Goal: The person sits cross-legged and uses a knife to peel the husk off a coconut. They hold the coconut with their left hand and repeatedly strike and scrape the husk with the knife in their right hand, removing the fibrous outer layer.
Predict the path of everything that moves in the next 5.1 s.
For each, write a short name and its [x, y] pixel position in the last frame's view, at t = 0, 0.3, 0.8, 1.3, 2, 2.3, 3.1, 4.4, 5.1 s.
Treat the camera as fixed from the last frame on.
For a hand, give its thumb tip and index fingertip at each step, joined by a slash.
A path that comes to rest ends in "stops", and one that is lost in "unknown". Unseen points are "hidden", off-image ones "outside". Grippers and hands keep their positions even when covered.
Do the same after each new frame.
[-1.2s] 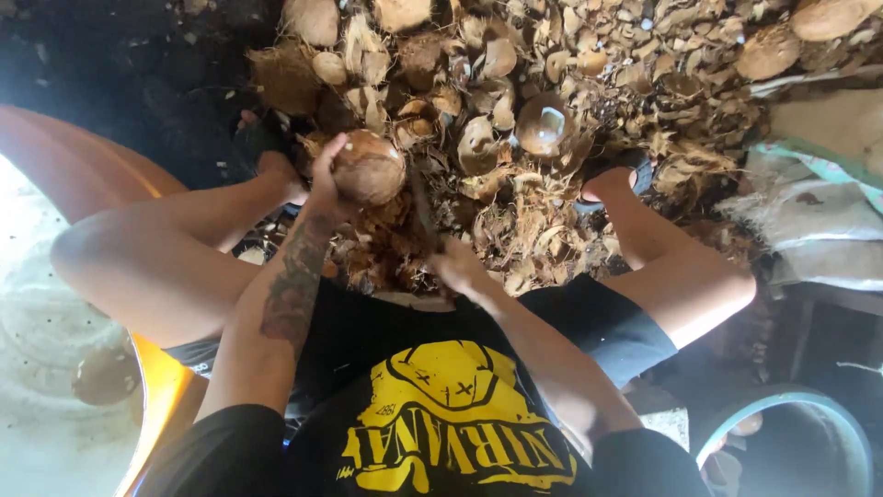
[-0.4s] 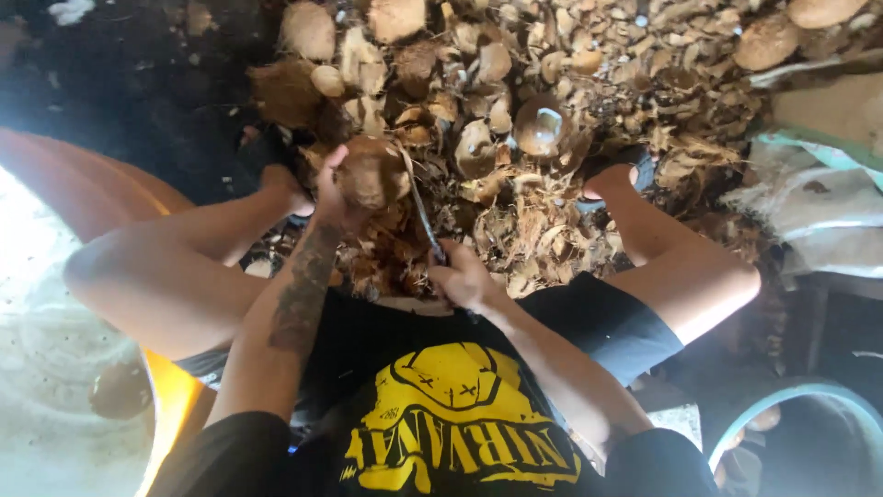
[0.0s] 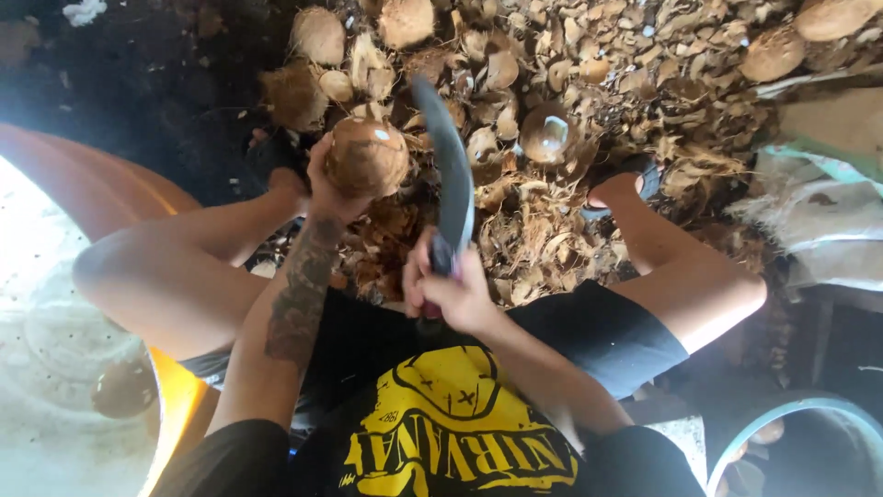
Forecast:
brown coconut: [366, 157] [375, 162] [377, 176] [384, 164] [383, 177] [385, 173] [378, 173] [389, 169] [391, 184]
large curved knife: [453, 186] [471, 238] [552, 224] [511, 192] [553, 287] [436, 218] [595, 251] [477, 233] [438, 228]
left hand: [324, 129]/[361, 127] [346, 131]/[369, 121] [363, 139]/[375, 145] [367, 129]/[388, 136] [362, 137]/[389, 148] [375, 148]/[399, 160] [360, 135]/[380, 146] [379, 151]/[375, 142] [373, 145]/[390, 149]
right hand: [416, 286]/[427, 275] [458, 259]/[457, 261] [450, 259]/[453, 263] [454, 262]/[455, 265] [452, 269]/[458, 269] [444, 286]/[447, 277] [446, 290]/[466, 250] [445, 271]/[448, 270] [435, 282]/[444, 272]

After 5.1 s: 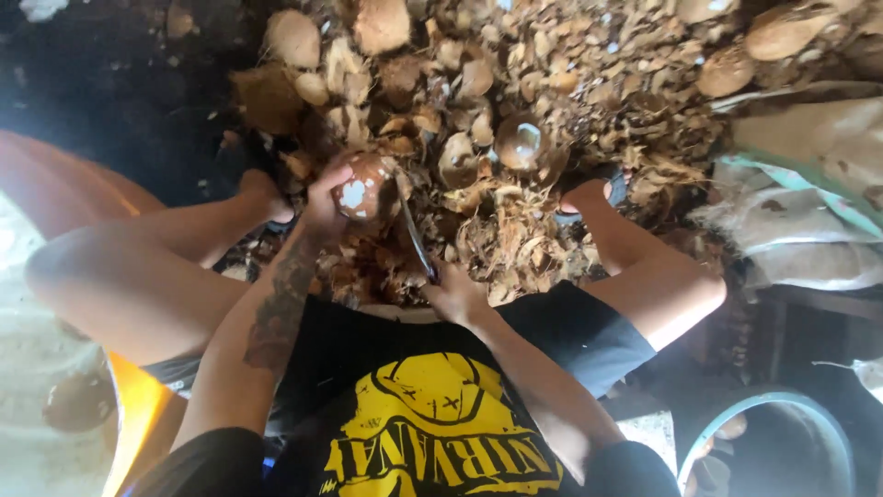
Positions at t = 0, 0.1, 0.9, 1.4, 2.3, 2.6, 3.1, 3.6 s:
large curved knife: [414, 232] [409, 220] [407, 230] [422, 229] [412, 220] [434, 233] [411, 224] [413, 224]
left hand: [348, 148]/[365, 152] [344, 157]/[362, 159] [348, 152]/[368, 151] [326, 138]/[367, 153] [347, 157]/[376, 154] [351, 166]/[362, 135] [365, 175]/[366, 168] [351, 150]/[377, 167]
right hand: [412, 286]/[421, 276] [416, 297]/[421, 296] [419, 305]/[423, 301] [437, 283]/[441, 288] [417, 283]/[420, 286] [410, 299]/[415, 316] [417, 294]/[419, 287] [416, 289]/[414, 275]

